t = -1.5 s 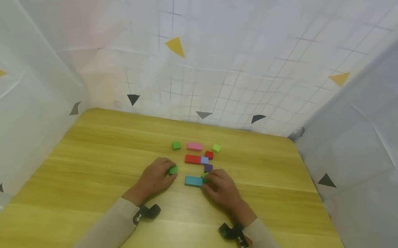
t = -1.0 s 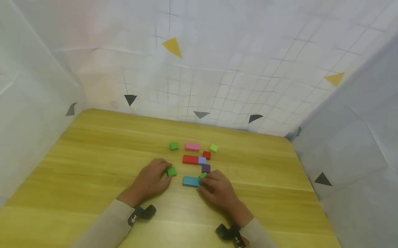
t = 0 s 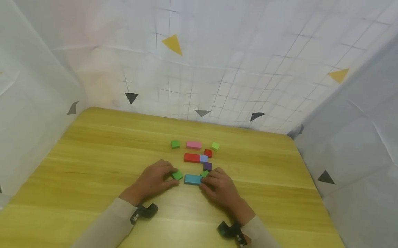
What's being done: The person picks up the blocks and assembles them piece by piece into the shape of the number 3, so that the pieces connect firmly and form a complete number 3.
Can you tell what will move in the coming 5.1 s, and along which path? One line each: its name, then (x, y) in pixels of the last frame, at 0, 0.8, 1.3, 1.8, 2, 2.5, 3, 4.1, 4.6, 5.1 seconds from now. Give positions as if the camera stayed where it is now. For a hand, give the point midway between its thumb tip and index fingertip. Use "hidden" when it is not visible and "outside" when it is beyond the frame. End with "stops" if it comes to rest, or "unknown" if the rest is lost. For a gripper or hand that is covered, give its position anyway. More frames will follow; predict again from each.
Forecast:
left hand: (182, 178) (183, 179) (183, 179) (183, 176) (183, 177) (182, 168) (183, 162) (189, 156) stops
right hand: (205, 184) (204, 184) (204, 184) (204, 184) (204, 184) (204, 183) (204, 183) (205, 181) (206, 180) (214, 172)

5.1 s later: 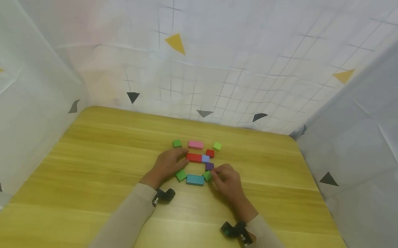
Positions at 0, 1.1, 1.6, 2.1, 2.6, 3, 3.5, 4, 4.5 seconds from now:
right hand: (216, 173) (224, 154) (225, 150) (226, 146) (223, 146) (221, 146) (219, 145) stops

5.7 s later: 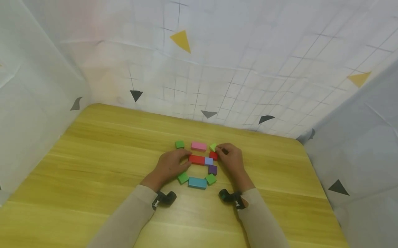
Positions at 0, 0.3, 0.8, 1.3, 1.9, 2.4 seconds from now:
left hand: (196, 158) (196, 159) (196, 158) (195, 154) (195, 149) (197, 148)

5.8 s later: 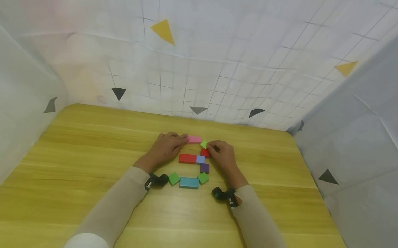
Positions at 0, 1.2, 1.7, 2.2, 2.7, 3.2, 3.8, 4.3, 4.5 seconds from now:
left hand: (191, 142) (192, 141) (192, 142) (192, 142) (192, 141) (181, 140) (175, 143) stops

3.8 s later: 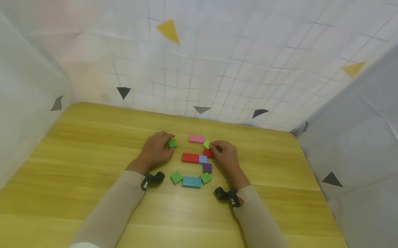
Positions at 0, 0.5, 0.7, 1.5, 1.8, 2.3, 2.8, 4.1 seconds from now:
green square block: (172, 143) (173, 144) (173, 144) (175, 142) (177, 141) (179, 140) (182, 139) (184, 138)
left hand: (178, 142) (176, 144) (177, 144) (180, 142) (182, 142) (184, 141) (187, 140) (189, 140)

